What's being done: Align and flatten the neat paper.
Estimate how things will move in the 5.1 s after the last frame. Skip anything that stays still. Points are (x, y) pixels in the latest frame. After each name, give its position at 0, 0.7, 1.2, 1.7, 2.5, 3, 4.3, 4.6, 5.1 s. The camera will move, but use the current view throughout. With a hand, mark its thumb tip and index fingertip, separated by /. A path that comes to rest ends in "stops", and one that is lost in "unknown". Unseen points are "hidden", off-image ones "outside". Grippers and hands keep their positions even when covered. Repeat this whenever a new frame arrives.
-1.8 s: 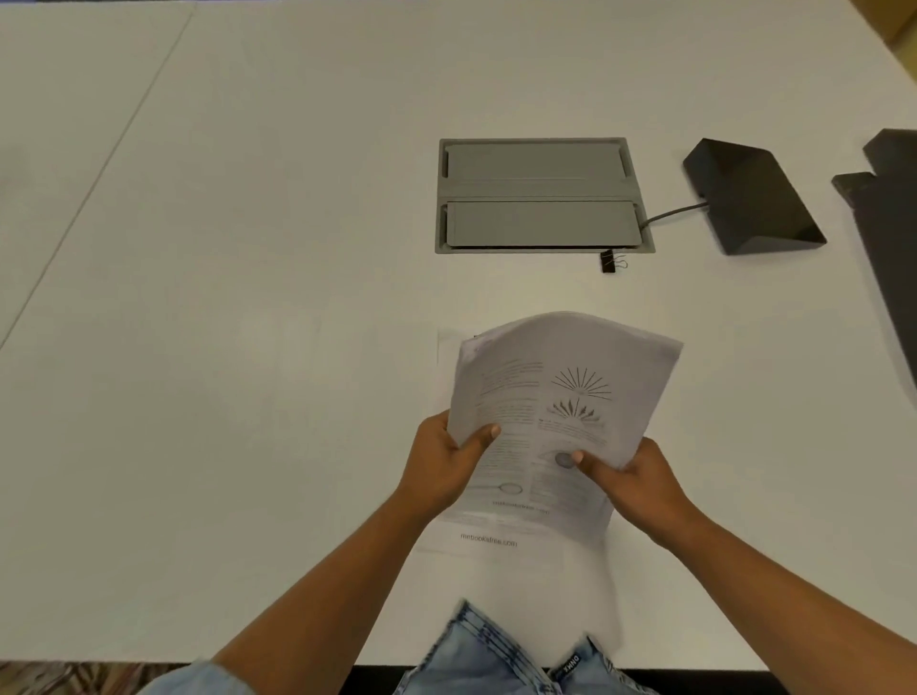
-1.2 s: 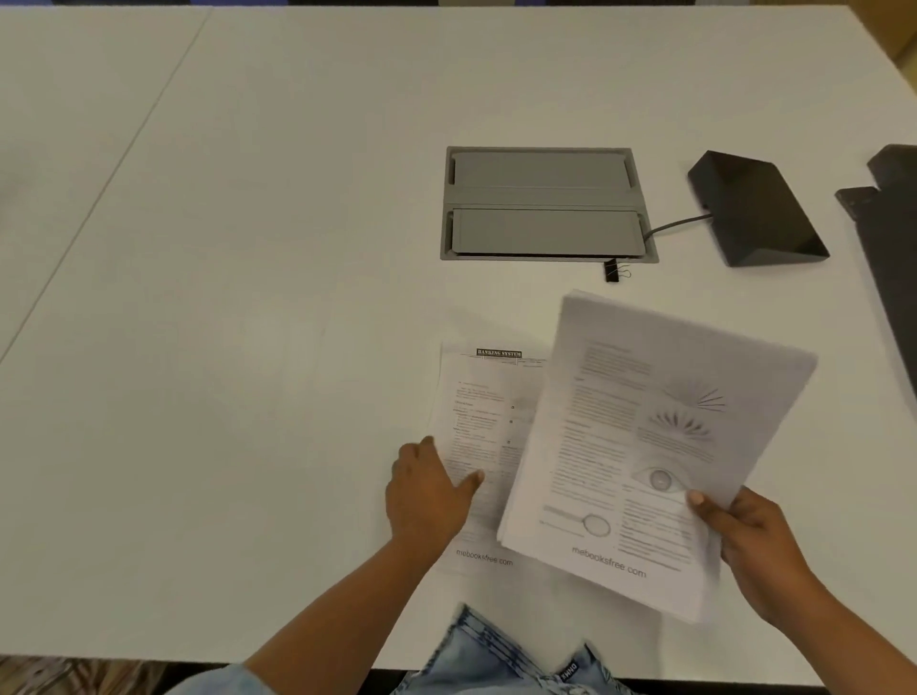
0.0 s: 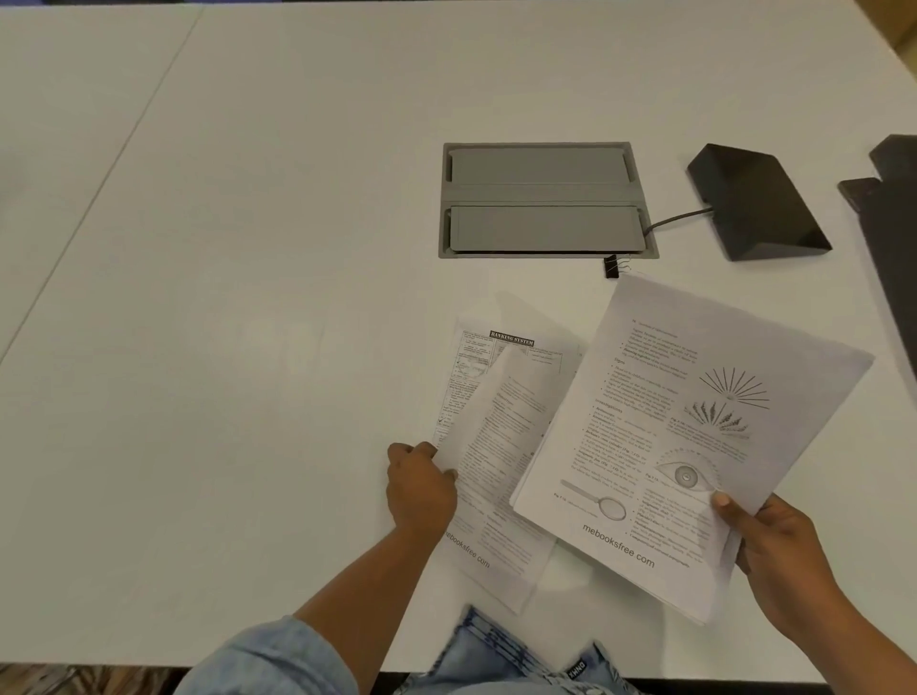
stack of white papers: (682, 444) (706, 451) (710, 455) (662, 441) (530, 397) (448, 432) (378, 445) (366, 446) (518, 420)
printed sheets with small diagrams: (499, 459) (490, 440) (435, 383) (544, 386) hidden hidden hidden hidden hidden
sheets with handwritten notes: (575, 384) (575, 384) (575, 384) (575, 384) (575, 384) (575, 384) (579, 415) (641, 382) (579, 347)
left hand: (452, 472)/(432, 453) (439, 454)/(426, 447) (377, 413)/(383, 414) (459, 413)/(467, 419) (473, 404)/(471, 382) (402, 442)/(400, 423) (335, 456)/(333, 437) (329, 455)/(326, 439) (432, 435)/(432, 412)
right hand: (724, 505)/(706, 472) (750, 517)/(729, 482) (766, 524)/(732, 487) (651, 452)/(634, 436) (627, 400)/(590, 399) (567, 519)/(564, 484) (604, 464)/(614, 452) (666, 457)/(674, 443) (614, 460)/(604, 425)

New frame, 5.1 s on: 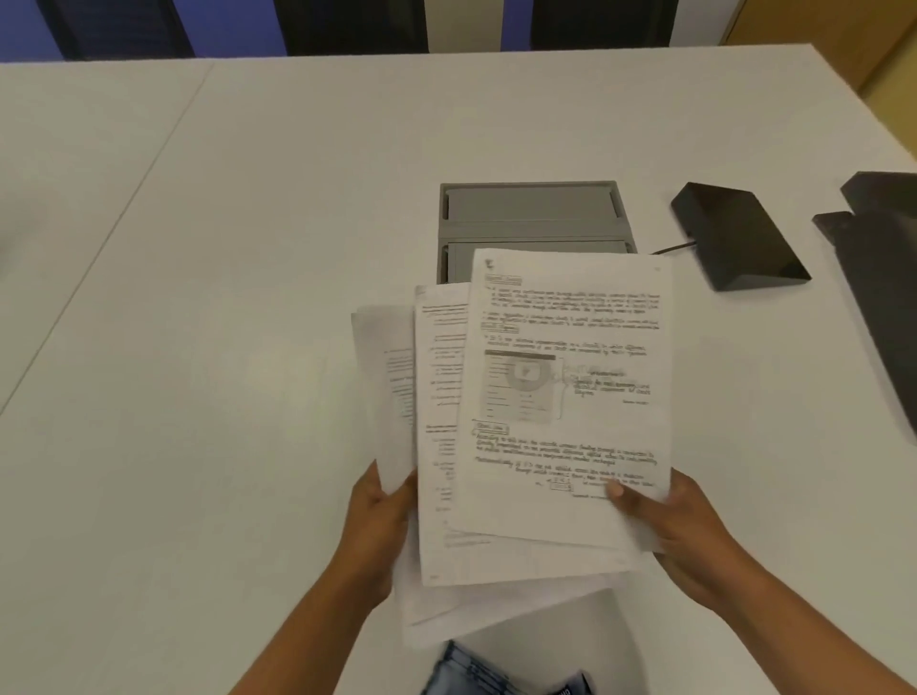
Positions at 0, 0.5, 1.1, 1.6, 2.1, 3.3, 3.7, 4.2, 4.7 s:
stack of white papers: (516, 451) (521, 430) (523, 345) (499, 360) (537, 360) (511, 348) (524, 361) (558, 339) (564, 350)
left hand: (433, 467)/(433, 445) (433, 418)/(454, 420) (468, 351)/(466, 331) (450, 344)/(447, 324) (493, 366)/(476, 335) (461, 335)/(469, 316) (445, 338)/(433, 327) (459, 343)/(461, 326) (478, 349)/(483, 333)
right hand: (610, 489)/(599, 455) (581, 498)/(569, 450) (581, 386)/(567, 365) (594, 409)/(571, 377) (561, 380)/(566, 343) (568, 393)/(597, 360) (595, 404)/(585, 384) (629, 355)/(621, 349) (633, 363)/(633, 338)

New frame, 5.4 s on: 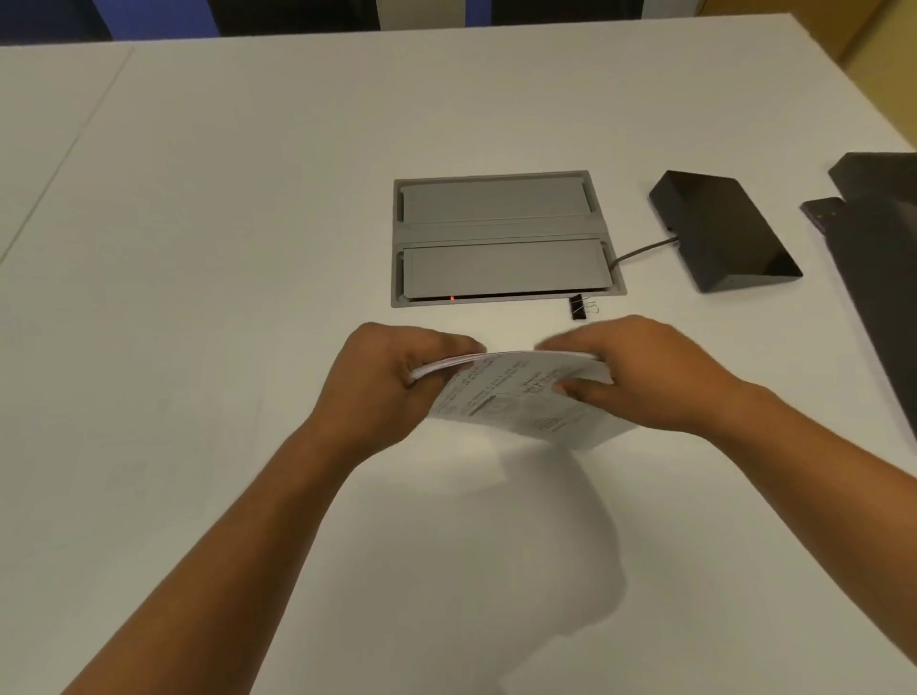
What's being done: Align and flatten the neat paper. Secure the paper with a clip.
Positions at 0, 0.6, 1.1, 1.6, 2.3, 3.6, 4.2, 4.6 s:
stack of white papers: (523, 394) (511, 341) (511, 368) (512, 360) (501, 405) (489, 429) stops
black binder clip: (579, 307) (579, 307) (579, 307) (579, 307) (579, 307) (579, 307) (575, 305) (560, 296)
left hand: (459, 357)/(486, 344) (461, 334)/(458, 317) (460, 358)/(457, 330) (460, 368)/(457, 348) (450, 381)/(452, 367) (427, 348)/(434, 344) (429, 354)/(436, 353) (429, 354)/(437, 352)
right hand: (560, 384)/(534, 336) (576, 369)/(558, 351) (547, 368)/(553, 326) (534, 382)/(538, 345) (541, 426)/(531, 407) (428, 366)/(417, 318) (583, 293)/(593, 301) (571, 290)/(575, 291)

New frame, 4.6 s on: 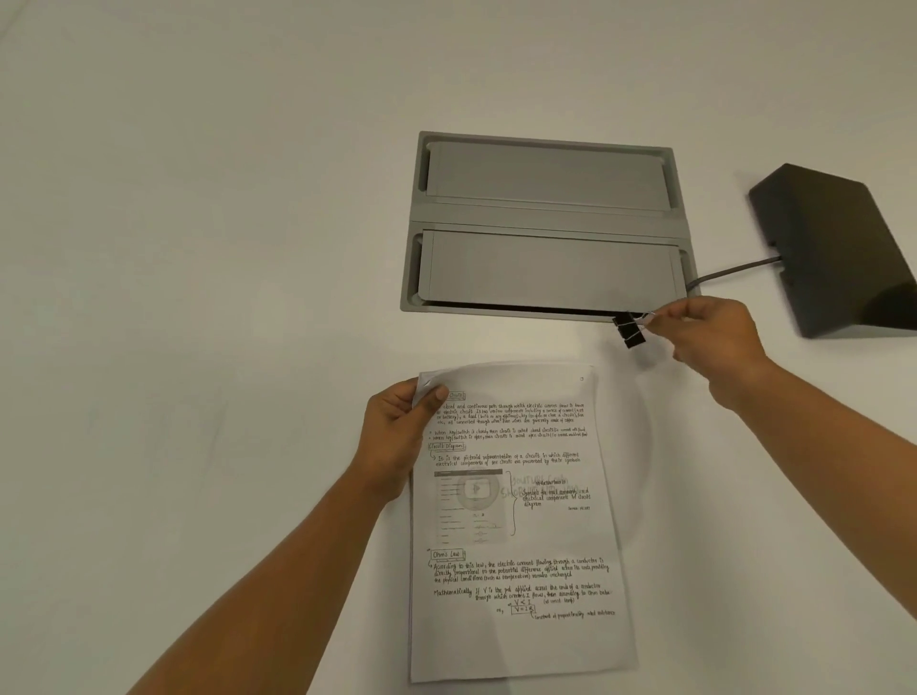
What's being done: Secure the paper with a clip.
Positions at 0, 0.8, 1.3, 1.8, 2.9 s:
stack of white papers: (517, 513) (513, 516) (511, 518) (511, 508) (512, 457)
black binder clip: (630, 330) (473, 367) (467, 375) (453, 369) (463, 328)
left hand: (445, 390)/(456, 388) (443, 397)/(443, 397) (448, 402)/(443, 404) (435, 394)/(430, 392) (437, 451)/(404, 408)
right hand: (645, 321)/(650, 324) (487, 372)/(479, 341) (477, 368)/(463, 345) (563, 386)/(561, 382) (587, 433)/(614, 392)

